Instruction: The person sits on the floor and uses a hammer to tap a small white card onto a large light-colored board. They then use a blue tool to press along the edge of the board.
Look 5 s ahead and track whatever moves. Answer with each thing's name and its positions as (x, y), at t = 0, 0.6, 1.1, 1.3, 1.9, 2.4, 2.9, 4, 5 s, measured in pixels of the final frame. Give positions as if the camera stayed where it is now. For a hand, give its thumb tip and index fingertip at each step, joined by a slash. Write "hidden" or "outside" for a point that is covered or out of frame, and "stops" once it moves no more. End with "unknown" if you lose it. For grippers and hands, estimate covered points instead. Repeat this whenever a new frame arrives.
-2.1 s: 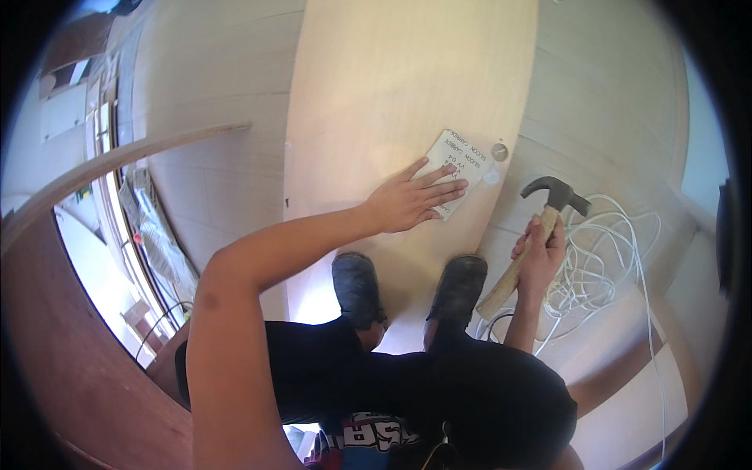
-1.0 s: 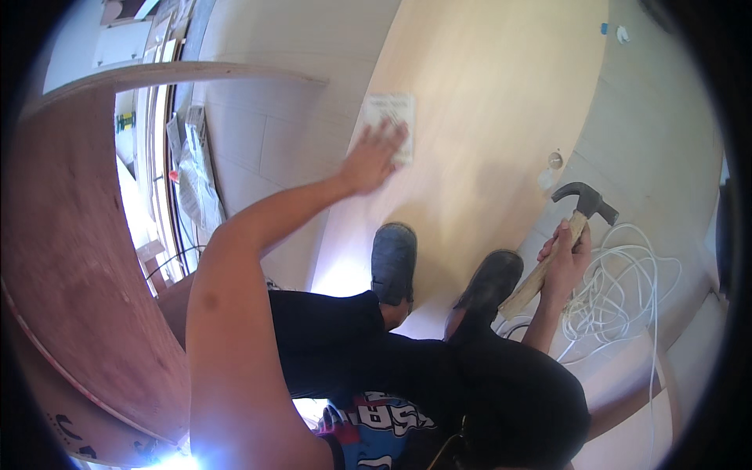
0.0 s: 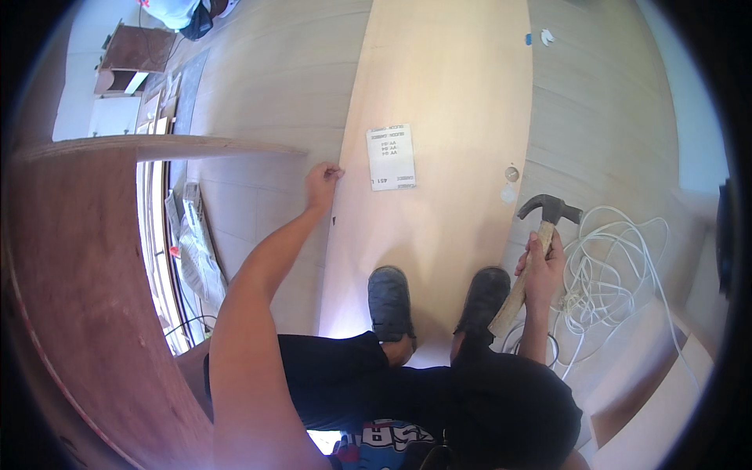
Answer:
claw hammer with wooden handle: (538, 249) (537, 249) (537, 246) (543, 248) (545, 246) (552, 249) (555, 247) (525, 254) (529, 226)
white printed sandpaper sheet: (391, 157) (391, 157) (391, 157) (391, 157) (391, 157) (391, 157) (391, 157) (391, 157) (473, 98)
thin translucent tape strip: hidden (339, 192) (310, 242) (307, 260) (326, 189) (358, 100) (284, 145) (446, 49) (446, 49)
left hand: (342, 174)/(338, 169) (334, 178)/(336, 175) (291, 252)/(295, 254) (274, 271)/(279, 273) (331, 176)/(324, 172) (359, 97)/(359, 83) (316, 137)/(301, 137) (326, 138)/(325, 135) (498, 133)/(499, 103)
right hand: (534, 234)/(537, 227) (533, 234)/(539, 224) (534, 229)/(534, 227) (539, 231)/(540, 229) (537, 225)/(538, 225) (543, 231)/(546, 230) (547, 229)/(562, 218) (518, 238)/(537, 231) (516, 208)/(538, 199)

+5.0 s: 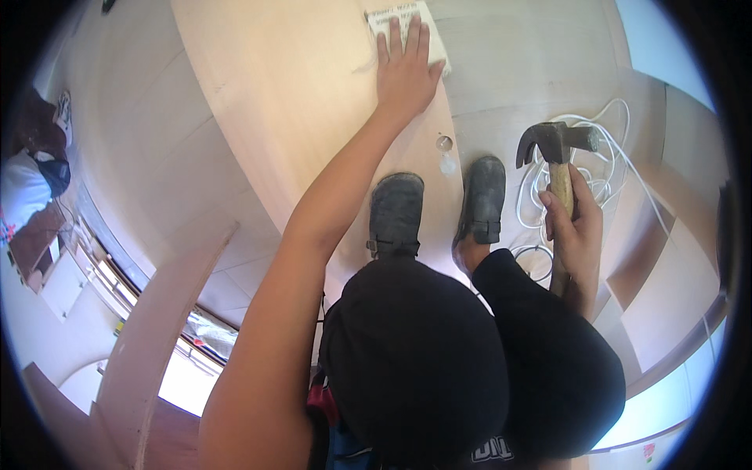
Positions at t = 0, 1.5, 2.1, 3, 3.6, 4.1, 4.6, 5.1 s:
claw hammer with wooden handle: (564, 209) (558, 175) (559, 159) (539, 157) (565, 120) (520, 80) (532, 57) (526, 63)
white printed sandpaper sheet: (408, 45) (408, 7) outside outside stops
left hand: (443, 68)/(426, 29) (423, 27)/outside outside outside stops
right hand: (543, 193)/(555, 161) (538, 162)/(542, 134) (541, 140)/(543, 123) (525, 139)/(530, 123) (543, 112)/(549, 87) (508, 66)/(515, 50) (518, 52)/(529, 35) (510, 59)/(523, 44)

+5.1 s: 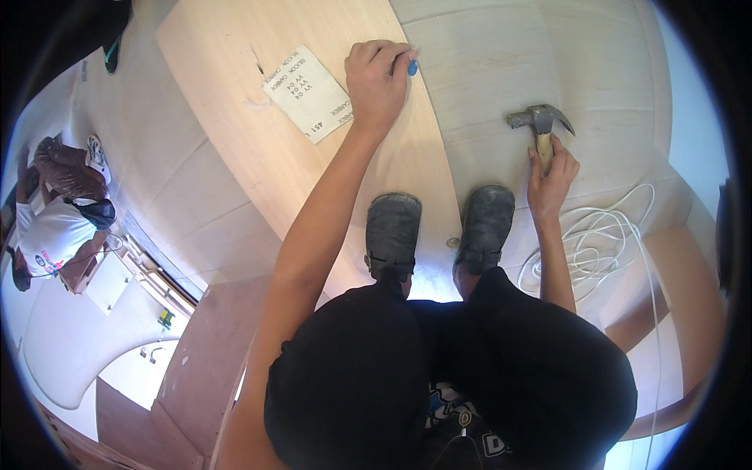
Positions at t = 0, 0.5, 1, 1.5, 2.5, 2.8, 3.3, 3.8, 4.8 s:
claw hammer with wooden handle: (548, 162) (548, 163) (520, 142) stops
left hand: (411, 55)/(409, 49) (406, 50)/(408, 46) (389, 67)/(393, 61) (281, 82)/(272, 73) stops
right hand: (534, 152)/(551, 135) (535, 151)/(552, 135) (488, 110)/(499, 86) (417, 57)/(417, 48) (425, 59)/(425, 46) (419, 58)/(418, 48) (420, 54)/(416, 48) (426, 72)/(423, 65) (416, 56)/(409, 49)

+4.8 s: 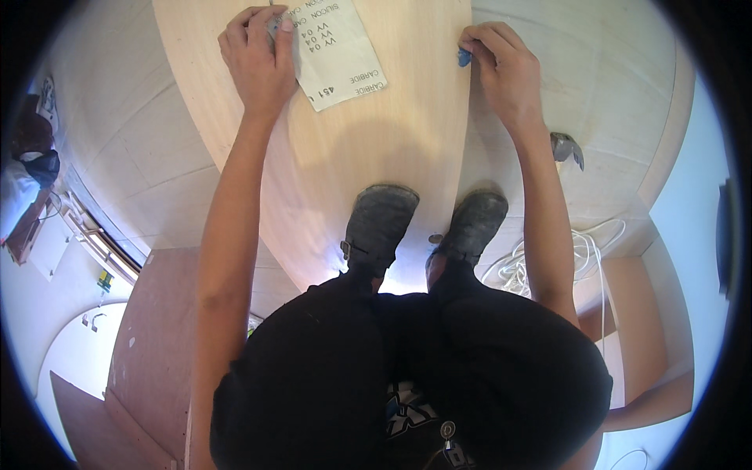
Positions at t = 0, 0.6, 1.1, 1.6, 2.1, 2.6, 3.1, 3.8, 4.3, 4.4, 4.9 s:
right hand: (471, 43)/(467, 33) (471, 50)/(471, 37) (472, 46)/(465, 34) (474, 48)/(468, 38) (471, 49)/(463, 37) (474, 48)/(463, 36) (465, 44)/(461, 28) (468, 43)/(461, 38) (463, 46)/(463, 35) (460, 56)/(465, 45) (462, 64)/(461, 62)

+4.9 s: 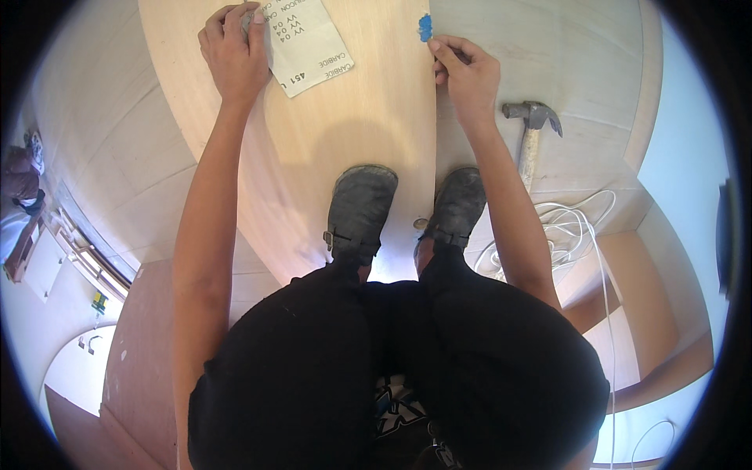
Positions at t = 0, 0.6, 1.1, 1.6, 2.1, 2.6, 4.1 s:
right hand: (432, 43)/(432, 43) (434, 44)/(434, 44) (432, 44)/(432, 43) (431, 44)/(431, 44) (453, 35)/(448, 33) (449, 67)/(449, 55) (437, 75)/(440, 61)

